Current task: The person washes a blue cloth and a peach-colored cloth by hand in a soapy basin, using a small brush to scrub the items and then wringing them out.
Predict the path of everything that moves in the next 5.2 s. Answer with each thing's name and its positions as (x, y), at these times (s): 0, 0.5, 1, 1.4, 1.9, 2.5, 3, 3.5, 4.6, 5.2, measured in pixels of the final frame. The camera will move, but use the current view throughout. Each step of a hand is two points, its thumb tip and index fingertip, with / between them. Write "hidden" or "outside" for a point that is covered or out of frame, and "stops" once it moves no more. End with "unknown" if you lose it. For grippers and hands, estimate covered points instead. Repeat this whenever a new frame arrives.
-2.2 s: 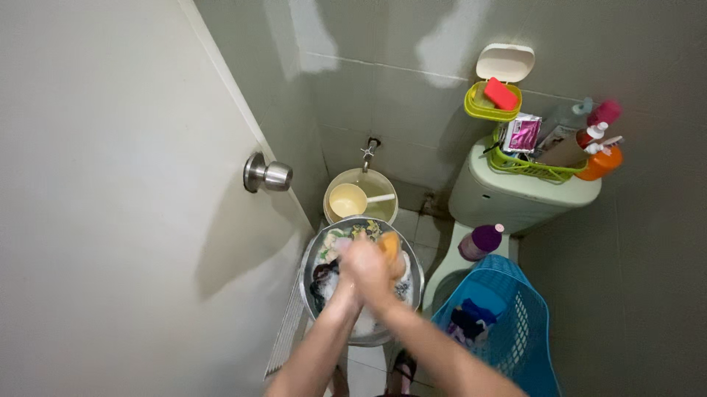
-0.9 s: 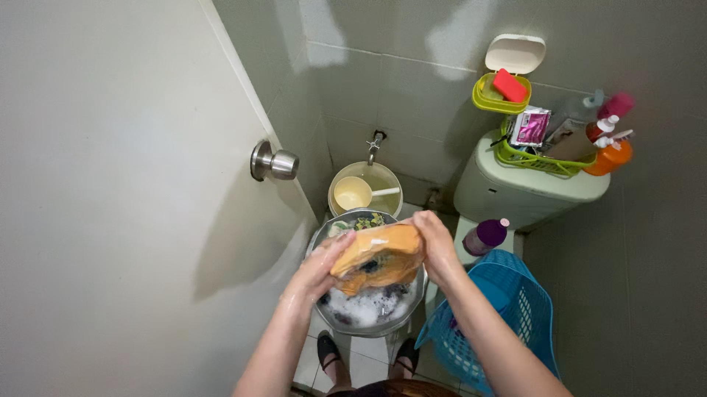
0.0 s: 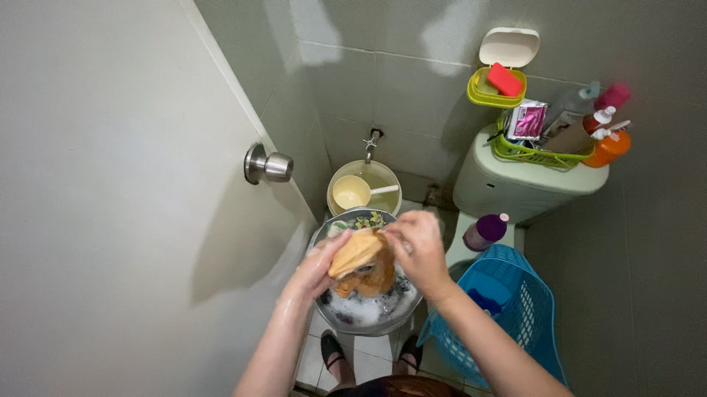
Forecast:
peach-colored cloth: (362, 262) (356, 257) (369, 251) (388, 224) (380, 230) (375, 237) (385, 230) (373, 234) (365, 262) (376, 244)
small white scrap: (379, 232) (426, 213) (542, 192) hidden hidden hidden hidden hidden hidden hidden
left hand: (345, 231)/(359, 238) (342, 230)/(355, 234) (355, 222)/(364, 230) (368, 201)/(378, 204) (361, 203)/(372, 210) (356, 215)/(364, 221) (367, 204)/(373, 209) (309, 226)/(330, 224) (358, 230)/(371, 233) (327, 251)/(337, 240)
right hand: (386, 238)/(388, 229) (428, 214)/(429, 210) (545, 194)/(545, 192) (570, 182)/(570, 182) (583, 178)/(576, 170) (593, 181)/(594, 164) (428, 226)/(429, 197) (423, 205)/(410, 200) (364, 230)/(365, 221) (415, 237)/(420, 236)

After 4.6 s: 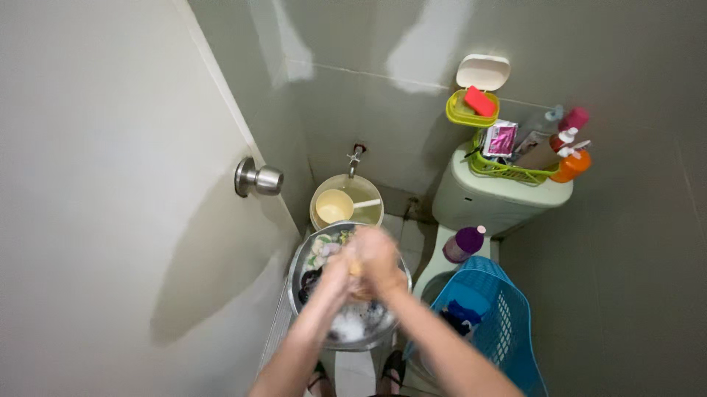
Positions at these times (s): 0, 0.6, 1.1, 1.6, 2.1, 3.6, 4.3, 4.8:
peach-colored cloth: (357, 276) (369, 257) (384, 265) (354, 251) (353, 265) (357, 268) (331, 243) (361, 250)
left hand: (350, 244)/(363, 247) (321, 265)/(330, 254) (350, 223)/(362, 223) (295, 241)/(301, 233) (325, 246)/(325, 217) (332, 255)/(339, 249) (306, 222)/(317, 195) (312, 236)/(322, 218)
right hand: (356, 244)/(357, 235) (407, 250)/(411, 249) (340, 231)/(332, 233) (406, 233)/(404, 236) (396, 269)/(400, 259) (394, 238)/(369, 266) (348, 280)/(343, 259) (406, 208)/(393, 210)

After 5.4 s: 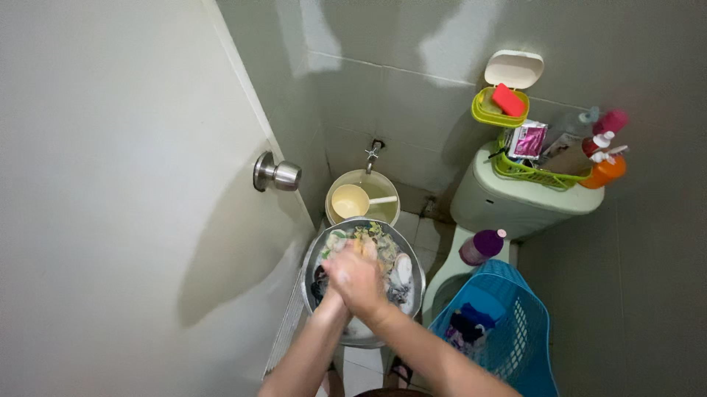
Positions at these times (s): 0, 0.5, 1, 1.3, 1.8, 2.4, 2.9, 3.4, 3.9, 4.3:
peach-colored cloth: (362, 249) (367, 269) (336, 257) (340, 272) (348, 270) (358, 284) (375, 315) (373, 317) (361, 282) (347, 262)
left hand: (351, 248)/(364, 249) (347, 239)/(365, 233) (332, 253)/(341, 230) (333, 251)/(346, 238) (339, 250)/(357, 245) (353, 267)/(367, 264) (352, 326)/(347, 322) (355, 317)/(351, 322) (353, 269)/(363, 273) (352, 254)/(362, 252)
right hand: (356, 251)/(353, 250) (393, 233)/(383, 228) (364, 257)/(363, 253) (349, 264)/(349, 248) (377, 241)/(376, 233) (379, 253)/(380, 251) (396, 305)/(396, 304) (382, 314)/(388, 309) (368, 275)/(370, 271) (328, 258)/(328, 248)

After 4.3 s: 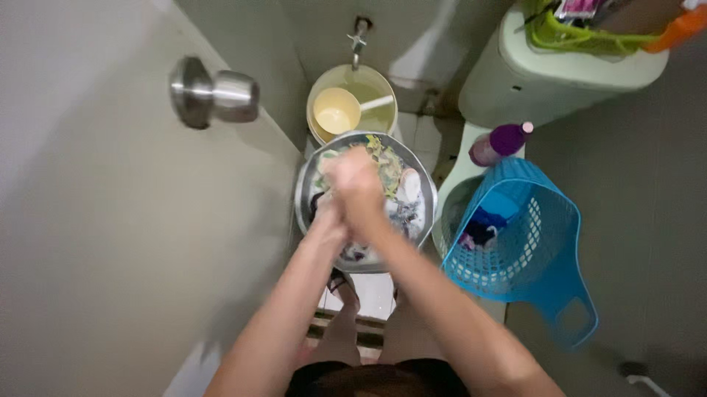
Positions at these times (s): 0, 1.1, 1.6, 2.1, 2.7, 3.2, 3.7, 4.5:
peach-colored cloth: (345, 190) (355, 177) (325, 152) (358, 203) (375, 213) (401, 196) (408, 193) (412, 188)
left hand: (350, 179)/(362, 174) (313, 148)/(338, 138) (328, 129)/(349, 126) (346, 143)/(357, 143) (376, 174)/(389, 174) (346, 182)/(347, 180) (391, 147)/(413, 151) (249, 186)/(322, 157)
right hand: (321, 189)/(319, 176) (392, 195)/(402, 182) (319, 153)/(315, 147) (342, 143)/(335, 137) (409, 113)/(407, 119) (488, 153)/(474, 153) (408, 104)/(405, 93) (532, 145)/(497, 138)

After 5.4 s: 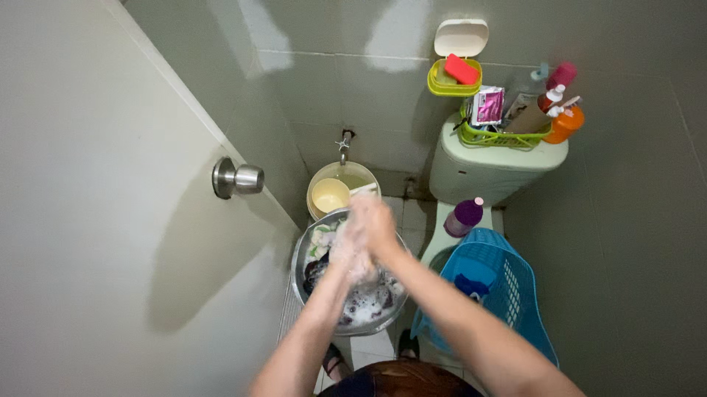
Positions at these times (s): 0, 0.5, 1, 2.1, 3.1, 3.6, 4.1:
peach-colored cloth: (362, 240) (353, 224) (358, 213) (353, 227) (347, 216) (367, 227) (361, 232)
left hand: (359, 220)/(367, 226) (343, 199)/(354, 196) (313, 219)/(334, 213) (348, 211)/(365, 208) (350, 212)/(357, 208) (332, 231)/(342, 235) (340, 203)/(358, 199)
right hand: (356, 211)/(349, 209) (375, 185)/(348, 194) (391, 180)/(380, 177) (366, 208)/(355, 206) (343, 204)/(346, 197) (408, 189)/(407, 191) (348, 187)/(352, 177)

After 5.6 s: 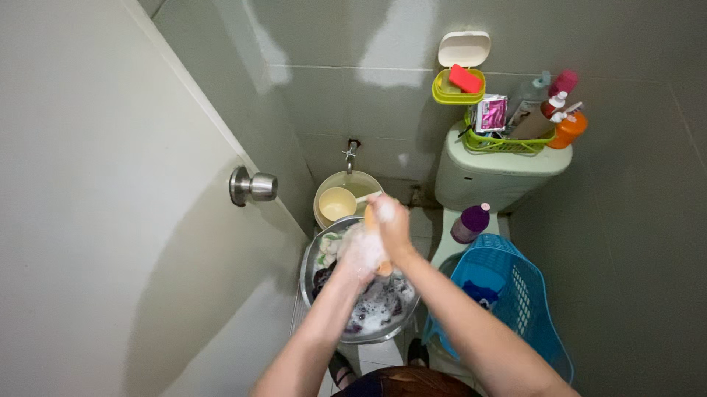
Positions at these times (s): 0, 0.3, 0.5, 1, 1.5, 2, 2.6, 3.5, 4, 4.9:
peach-colored cloth: (376, 240) (343, 245) (352, 239) (382, 244) (355, 235) (356, 221) (379, 228) (374, 232) (373, 226) (381, 252)
left hand: (363, 229)/(374, 229) (323, 239)/(333, 232) (355, 230)/(367, 228) (374, 226)/(396, 220) (328, 202)/(348, 205) (344, 206)/(352, 197) (303, 215)/(331, 210) (359, 207)/(369, 206) (324, 204)/(341, 201) (376, 211)/(381, 218)
right hand: (374, 203)/(366, 207) (343, 231)/(347, 224) (350, 222)/(349, 214) (388, 215)/(387, 216) (377, 230)/(379, 231) (370, 224)/(370, 196) (438, 184)/(423, 166) (356, 204)/(361, 190) (412, 218)/(412, 216) (376, 230)/(377, 216)

